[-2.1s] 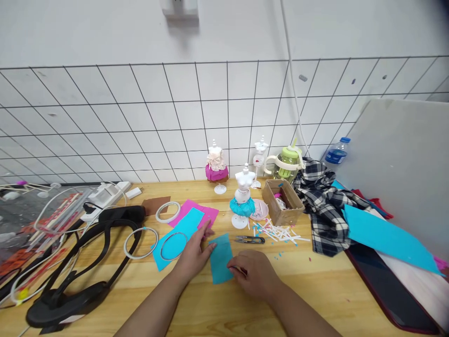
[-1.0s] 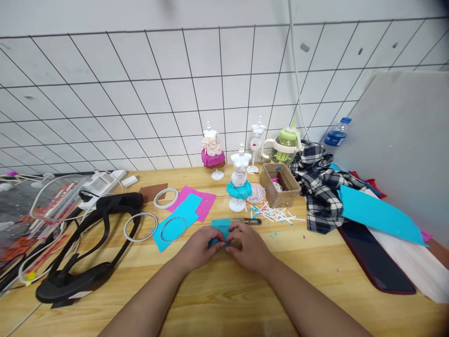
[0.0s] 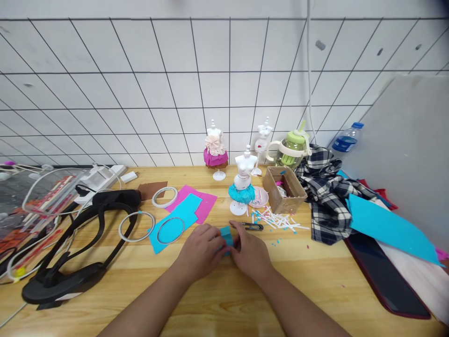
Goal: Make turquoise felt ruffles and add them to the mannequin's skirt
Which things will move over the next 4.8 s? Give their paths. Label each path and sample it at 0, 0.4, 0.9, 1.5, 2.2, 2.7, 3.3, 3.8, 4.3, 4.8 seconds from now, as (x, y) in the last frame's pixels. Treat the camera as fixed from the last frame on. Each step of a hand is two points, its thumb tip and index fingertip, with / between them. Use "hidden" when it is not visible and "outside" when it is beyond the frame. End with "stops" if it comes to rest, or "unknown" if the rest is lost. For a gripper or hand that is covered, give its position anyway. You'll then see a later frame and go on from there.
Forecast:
left hand: (226, 249)/(225, 247) (220, 251)/(222, 254) (221, 253)/(225, 242) (216, 242)/(222, 241) (220, 238)/(221, 238) (222, 237)/(219, 242) (225, 240)/(223, 239) (216, 226)/(221, 225) (226, 235)/(220, 239) (227, 234)/(225, 237)
right hand: (231, 248)/(230, 223) (234, 245)/(230, 222) (233, 252)/(225, 238) (231, 240)/(229, 228) (232, 250)/(226, 238) (233, 241)/(231, 241) (232, 242)/(228, 238) (234, 241)/(228, 240) (234, 236)/(230, 230) (230, 237)/(230, 239)

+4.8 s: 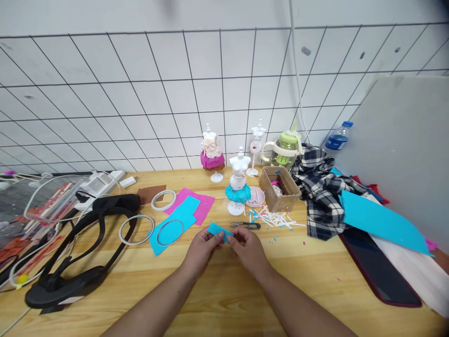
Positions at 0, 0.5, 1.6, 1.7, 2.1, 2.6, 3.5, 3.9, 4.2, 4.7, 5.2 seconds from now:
small turquoise felt piece: (220, 232) (221, 233) (207, 226) (211, 227) (211, 225) (215, 230) (213, 226) (217, 227) stops
black thread snips: (247, 225) (247, 225) (234, 233) (231, 238) (225, 248) (225, 253) (223, 248) (226, 243) stops
left hand: (225, 234)/(223, 236) (228, 236)/(226, 235) (214, 225)/(211, 227) (215, 227)/(213, 228) (216, 225)/(213, 227) (222, 228)/(220, 230) (219, 226)/(217, 227) (222, 228)/(221, 227) (223, 230)/(222, 228) stops
right hand: (228, 236)/(228, 238) (229, 234)/(228, 236) (237, 233)/(235, 232) (232, 238)/(226, 243) (223, 246)/(221, 259) (223, 248)/(220, 261) (223, 247)/(222, 260) (226, 244)/(225, 256) (226, 241)/(227, 256) stops

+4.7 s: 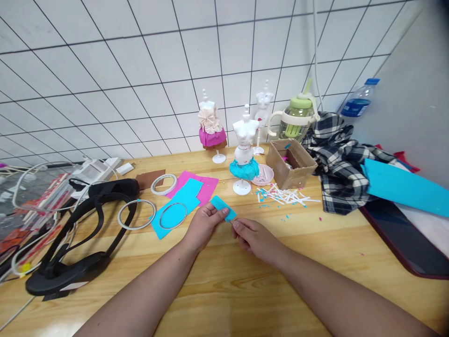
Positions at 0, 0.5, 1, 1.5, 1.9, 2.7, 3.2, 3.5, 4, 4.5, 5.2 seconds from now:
black thread snips: (234, 224) (233, 223) (240, 243) (239, 244) (238, 244) (236, 221) stops

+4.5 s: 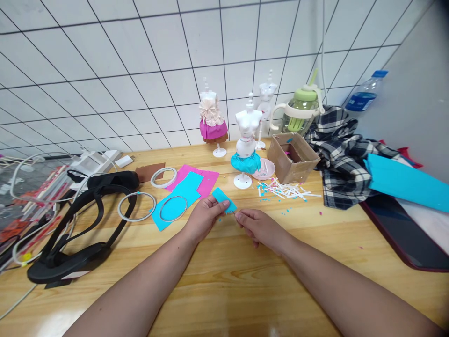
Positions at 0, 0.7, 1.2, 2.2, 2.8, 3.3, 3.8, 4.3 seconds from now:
black thread snips: (235, 214) (236, 215) (236, 215) (242, 237) (241, 236) (235, 215) stops
right hand: (235, 214)/(240, 226) (234, 215)/(240, 228) (233, 216)/(240, 228) (231, 217)/(230, 225) (230, 216)/(229, 224) (235, 214)/(235, 227) (236, 212)/(238, 226) (235, 213)/(239, 226)

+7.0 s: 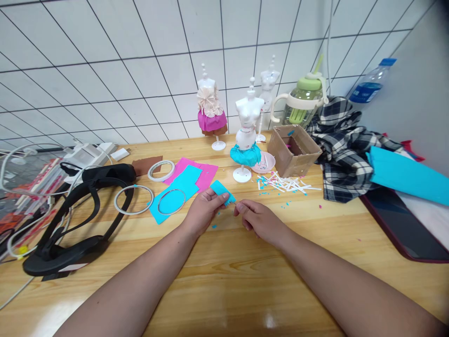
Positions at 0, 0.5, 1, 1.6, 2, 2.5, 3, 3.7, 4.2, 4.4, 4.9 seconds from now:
black thread snips: (237, 207) (237, 206) (237, 206) (237, 206) (246, 205) (253, 200) (252, 201) (240, 225) stops
left hand: (229, 196)/(227, 195) (230, 196)/(229, 196) (231, 197)/(230, 196) (231, 196)/(229, 195) (229, 194)/(227, 193) (238, 199)/(234, 201) (236, 198)/(233, 199) (229, 193)/(227, 194) stops
right hand: (237, 204)/(236, 217) (237, 204)/(239, 217) (237, 204)/(241, 217) (237, 206)/(242, 219) (236, 208)/(239, 213) (237, 207)/(241, 206) (237, 207)/(240, 209) (232, 210)/(233, 216) stops

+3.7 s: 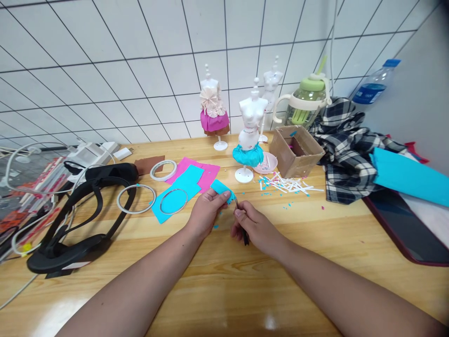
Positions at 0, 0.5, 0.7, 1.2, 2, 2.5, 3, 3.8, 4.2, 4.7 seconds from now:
black thread snips: (242, 225) (241, 225) (241, 225) (240, 224) (241, 225) (241, 224) (242, 225) (245, 201) stops
right hand: (234, 210)/(235, 216) (233, 210)/(235, 217) (232, 210)/(235, 217) (233, 209)/(234, 215) (232, 214)/(232, 216) (232, 212)/(233, 216) (234, 209)/(233, 214) (247, 199)/(245, 211) (247, 196)/(247, 214) (246, 197)/(246, 216)

